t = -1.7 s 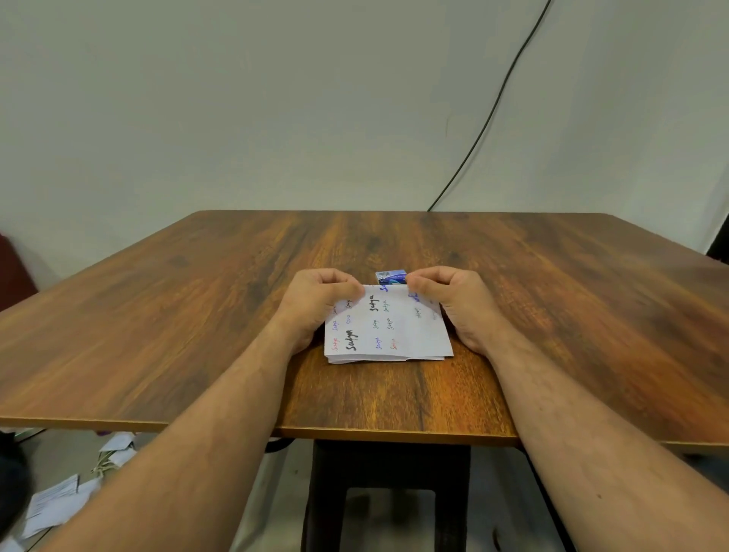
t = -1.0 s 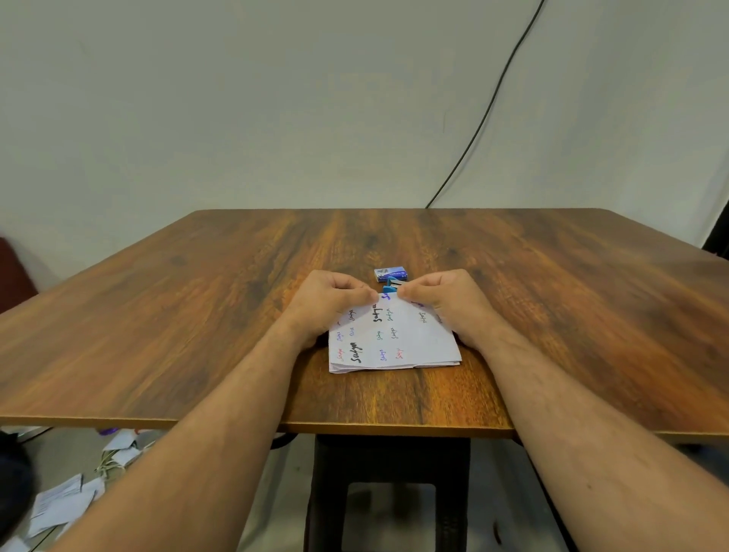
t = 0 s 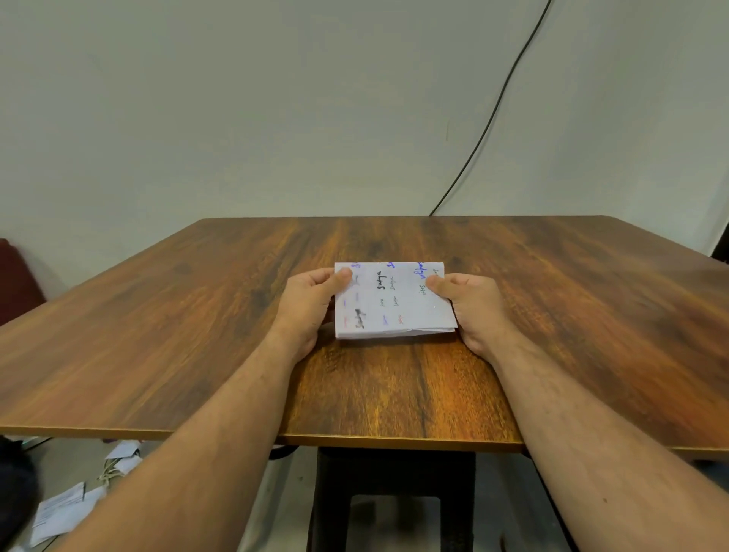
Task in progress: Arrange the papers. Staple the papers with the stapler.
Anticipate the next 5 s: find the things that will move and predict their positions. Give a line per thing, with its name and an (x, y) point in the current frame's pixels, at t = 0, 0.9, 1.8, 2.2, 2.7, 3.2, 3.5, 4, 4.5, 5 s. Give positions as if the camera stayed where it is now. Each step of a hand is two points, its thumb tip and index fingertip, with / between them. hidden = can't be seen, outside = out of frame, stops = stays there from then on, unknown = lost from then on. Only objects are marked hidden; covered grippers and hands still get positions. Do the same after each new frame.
stack of white papers with handwriting: (393, 299) (365, 271) (353, 266) (348, 262) (344, 253) (358, 249) (366, 254) stops
blue and silver stapler: hidden (416, 300) (397, 290) (372, 291) (382, 287) (376, 302) stops
left hand: (348, 276)/(356, 278) (336, 278)/(321, 247) (344, 288)/(340, 261) (343, 288)/(334, 261) (346, 287)/(331, 254) (354, 292)/(342, 250) (361, 295)/(349, 253) (357, 295)/(353, 254) (352, 286)/(357, 258) (353, 283)/(355, 257)
right hand: (425, 282)/(422, 290) (439, 281)/(431, 275) (394, 300)/(392, 285) (363, 312)/(372, 278) (361, 303)/(369, 281) (363, 277)/(359, 305) (365, 272)/(361, 295) (362, 278)/(361, 300) (361, 283)/(363, 302) (359, 280)/(364, 307)

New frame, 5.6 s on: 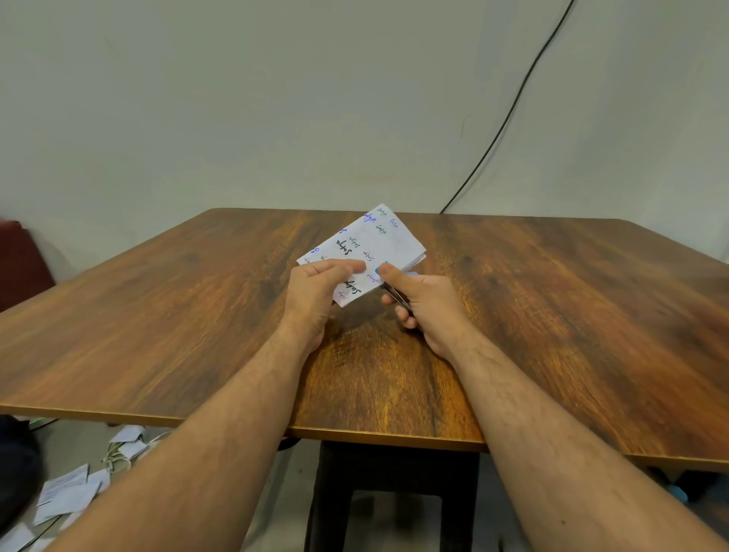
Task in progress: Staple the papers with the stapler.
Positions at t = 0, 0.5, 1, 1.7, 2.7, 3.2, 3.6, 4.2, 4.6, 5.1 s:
stack of white papers with handwriting: (361, 254) (362, 254) (362, 255) (373, 274) (368, 260) (364, 249) stops
blue and silver stapler: (396, 295) (394, 294) (386, 288) (435, 276) (435, 274) (400, 290) (389, 296) (391, 293) stops
left hand: (353, 278)/(365, 266) (362, 283)/(361, 251) (363, 274)/(357, 250) (358, 271)/(312, 242) (359, 278)/(360, 255) (355, 265)/(335, 248) (355, 268)/(356, 255) (368, 276)/(357, 247) stops
right hand: (380, 263)/(378, 286) (377, 270)/(373, 289) (368, 280)/(372, 299) (392, 279)/(401, 275) (404, 263)/(406, 270) (398, 259)/(383, 283) (383, 266)/(373, 287) (380, 262)/(371, 283) stops

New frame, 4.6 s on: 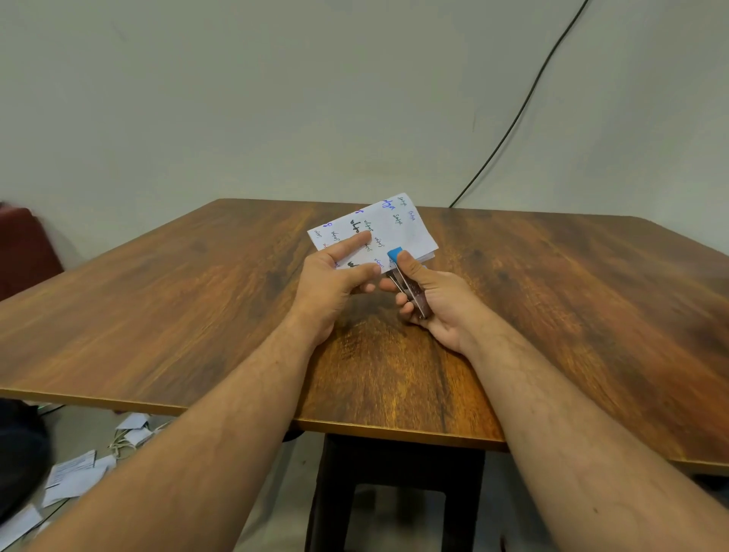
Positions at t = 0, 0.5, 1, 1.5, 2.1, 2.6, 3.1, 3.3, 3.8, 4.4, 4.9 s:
stack of white papers with handwriting: (374, 238) (373, 241) (380, 243) (382, 244) (380, 242) (378, 254) (385, 257) (384, 257) (385, 250) (378, 247) (377, 242)
blue and silver stapler: (408, 283) (406, 284) (409, 285) (405, 285) (406, 285) (440, 271) (450, 264) (446, 263) (463, 264) (445, 265) (451, 267)
left hand: (380, 273)/(369, 239) (381, 271)/(368, 237) (385, 276)/(375, 240) (387, 277)/(379, 240) (384, 275)/(377, 240) (364, 281)/(340, 220) (363, 264)/(356, 243) (359, 267)/(352, 240) (344, 240)/(343, 233) (381, 263)/(375, 246) (398, 257)/(385, 243)
right hand: (394, 255)/(385, 272) (391, 256)/(383, 272) (392, 254)/(387, 273) (391, 255)/(387, 272) (391, 254)/(388, 271) (408, 244)/(406, 260) (399, 269)/(395, 264) (396, 274)/(398, 266) (425, 255)/(431, 265) (404, 262)/(410, 258) (416, 262)/(419, 261)

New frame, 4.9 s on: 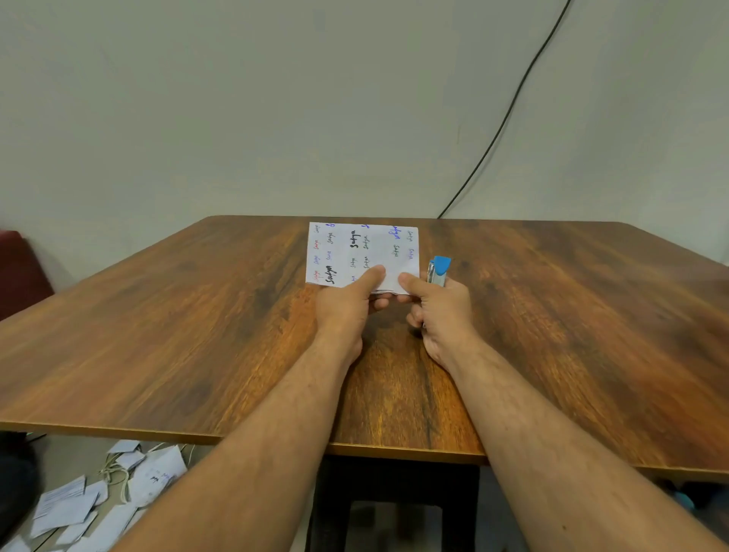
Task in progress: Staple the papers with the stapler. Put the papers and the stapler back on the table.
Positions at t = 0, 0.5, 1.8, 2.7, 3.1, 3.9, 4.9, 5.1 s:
stack of white papers with handwriting: (362, 257) (339, 248) (360, 245) (367, 244) (372, 245) (361, 244) (367, 279) (357, 293)
blue and silver stapler: (436, 280) (418, 294) (410, 294) (403, 301) (408, 303) (421, 294) (426, 286) (424, 286)
left hand: (383, 272)/(370, 259) (363, 264)/(345, 253) (389, 274)/(377, 260) (385, 271)/(377, 265) (382, 271)/(376, 262) (373, 267)/(361, 254) (395, 300)/(372, 241) (386, 323)/(382, 262)
right hand: (401, 276)/(405, 275) (419, 265)/(398, 276) (396, 264)/(391, 274) (392, 276)/(389, 275) (399, 275)/(396, 275) (416, 262)/(403, 274) (394, 291)/(403, 288) (390, 291)/(398, 285)

